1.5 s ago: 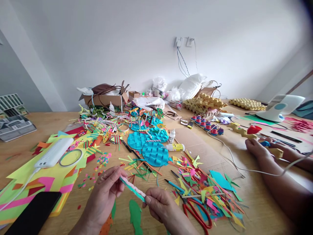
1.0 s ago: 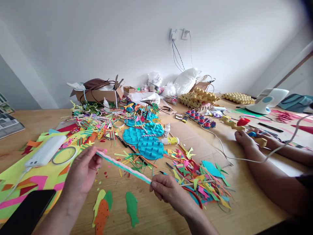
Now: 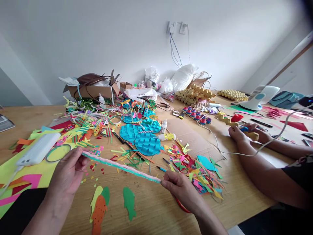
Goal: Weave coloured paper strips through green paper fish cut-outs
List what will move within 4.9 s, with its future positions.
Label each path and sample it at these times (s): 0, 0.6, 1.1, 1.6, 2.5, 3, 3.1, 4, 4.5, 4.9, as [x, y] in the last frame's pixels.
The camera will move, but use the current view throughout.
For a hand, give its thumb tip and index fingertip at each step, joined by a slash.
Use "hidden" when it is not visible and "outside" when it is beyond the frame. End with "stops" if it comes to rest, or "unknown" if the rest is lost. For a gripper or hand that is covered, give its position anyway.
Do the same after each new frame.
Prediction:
pink pipe cleaner: [120, 165] [130, 180] [138, 167] [106, 154] [89, 178] [94, 163] [98, 160] [127, 159] [132, 162] [132, 167]
teal pipe cleaner: [120, 168] [131, 183] [136, 185] stops
left hand: [87, 148]/[84, 151] [99, 168]/[98, 165] unknown
right hand: [161, 181]/[169, 189] [170, 198]/[173, 207] [179, 183]/[181, 190] [161, 187]/[163, 193] [147, 187]/[149, 192] [151, 187]/[154, 194] [151, 186]/[155, 194] [137, 158]/[135, 164] [135, 153]/[134, 156] [133, 159]/[132, 161]

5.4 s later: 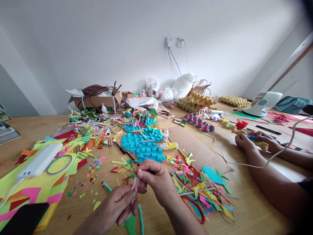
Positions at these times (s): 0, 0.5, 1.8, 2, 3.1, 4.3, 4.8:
pink pipe cleaner: [135, 185] [131, 189] [116, 198] [118, 199] [125, 206] [120, 209] [120, 218]
left hand: [140, 188]/[139, 212] [131, 180]/[136, 175] [130, 174]/[128, 187] [132, 177]/[129, 188] [133, 179]/[132, 189] [129, 175]/[126, 189] [131, 178]/[129, 191]
right hand: [136, 172]/[138, 177] [127, 174]/[126, 179] [125, 177]/[126, 173] [127, 176]/[124, 175] [128, 176]/[128, 182] [129, 177]/[128, 177] [128, 176]/[130, 181]

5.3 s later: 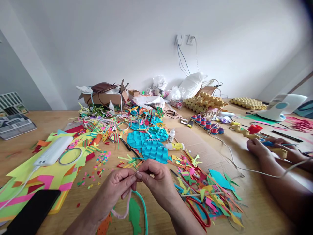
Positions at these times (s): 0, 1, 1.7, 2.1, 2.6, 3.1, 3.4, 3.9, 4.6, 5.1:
pink pipe cleaner: [127, 210] [144, 172] [138, 170] [131, 172] [123, 171] [117, 181] [117, 181] [120, 187] [138, 175] [140, 176]
red-handled scissors: [196, 208] [196, 208] [196, 208] [196, 208] [196, 208] [189, 212] [191, 219] [180, 204] [153, 197] [155, 196]
left hand: [140, 174]/[137, 188] [136, 182]/[132, 185] [128, 185]/[123, 186] [126, 178]/[121, 181] [116, 167]/[110, 164] [119, 162]/[115, 157] [124, 166]/[120, 158] [132, 166]/[128, 167] [145, 173]/[140, 178] [143, 177]/[140, 181]
right hand: [136, 173]/[137, 178] [159, 154]/[160, 159] [158, 154]/[158, 157] [145, 166]/[146, 169] [139, 183]/[139, 184] [196, 214]/[190, 212] [204, 227]/[197, 224] [183, 207]/[166, 203] [150, 188]/[136, 208] [154, 184]/[141, 205]

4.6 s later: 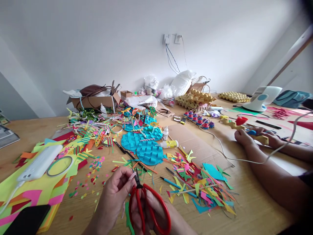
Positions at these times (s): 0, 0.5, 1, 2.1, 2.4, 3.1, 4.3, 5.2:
pink pipe cleaner: [131, 179] [134, 180] [120, 195] [160, 182] [168, 178] [164, 177] [147, 176] [142, 181]
red-handled scissors: [145, 201] [148, 199] [166, 204] [198, 219] stops
short pink pipe cleaner piece: hidden hidden hidden [157, 188] [161, 191] [158, 199] stops
left hand: [138, 176]/[133, 181] [136, 180]/[134, 185] [130, 175]/[127, 173] [154, 176]/[154, 174] [157, 190]/[159, 169] [158, 184]/[161, 180] [137, 168]/[140, 170] [129, 168]/[126, 170]
right hand: [144, 191]/[131, 213] [148, 186]/[135, 210] [161, 207]/[168, 214] [165, 192]/[166, 204] [173, 186]/[175, 200] [169, 183]/[173, 197] [154, 181]/[154, 191] [155, 190]/[158, 200]

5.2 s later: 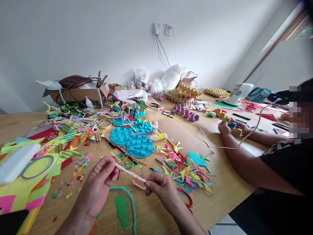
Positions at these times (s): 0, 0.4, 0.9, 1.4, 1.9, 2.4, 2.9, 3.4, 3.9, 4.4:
pink pipe cleaner: [131, 174] [125, 167] [119, 163] [115, 172] [118, 182] [116, 170] [112, 159] [100, 158] [98, 163] [95, 168]
thin wooden skewer: hidden hidden hidden hidden [172, 144] [128, 171] [124, 156] [113, 141] [114, 142] [130, 150]
left hand: [117, 162]/[114, 165] [106, 161]/[100, 158] [105, 168]/[99, 158] [107, 168]/[102, 164] [113, 165]/[109, 163] [114, 161]/[113, 167] [109, 147]/[109, 152] [102, 150]/[102, 145] [106, 151]/[107, 152] [104, 148]/[105, 149]
right hand: [144, 181]/[147, 190] [157, 178]/[159, 186] [177, 176]/[172, 176] [181, 160]/[179, 163] [171, 149]/[168, 153] [123, 176]/[123, 182] [117, 166]/[119, 170] [99, 151]/[104, 148] [108, 147]/[109, 155] [113, 149]/[114, 160]

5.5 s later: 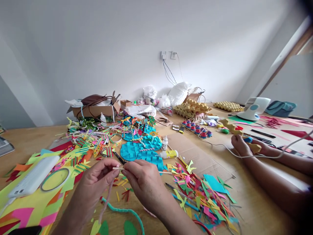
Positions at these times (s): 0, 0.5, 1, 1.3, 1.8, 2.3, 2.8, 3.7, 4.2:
pink pipe cleaner: [107, 197] [95, 193] [83, 188] [95, 192] [115, 198] [127, 181] [117, 203] [119, 206] [152, 152]
thin wooden skewer: [144, 171] [125, 159] [129, 153] [151, 171] [153, 171] [154, 174] [155, 173] [159, 184] [160, 184]
right hand: [122, 170]/[124, 178] [151, 160]/[147, 163] [166, 153]/[163, 152] [127, 173]/[121, 171] [131, 172]/[123, 174] [130, 171]/[124, 175] [131, 172]/[124, 175] [128, 181]/[120, 182] [136, 169]/[135, 176]

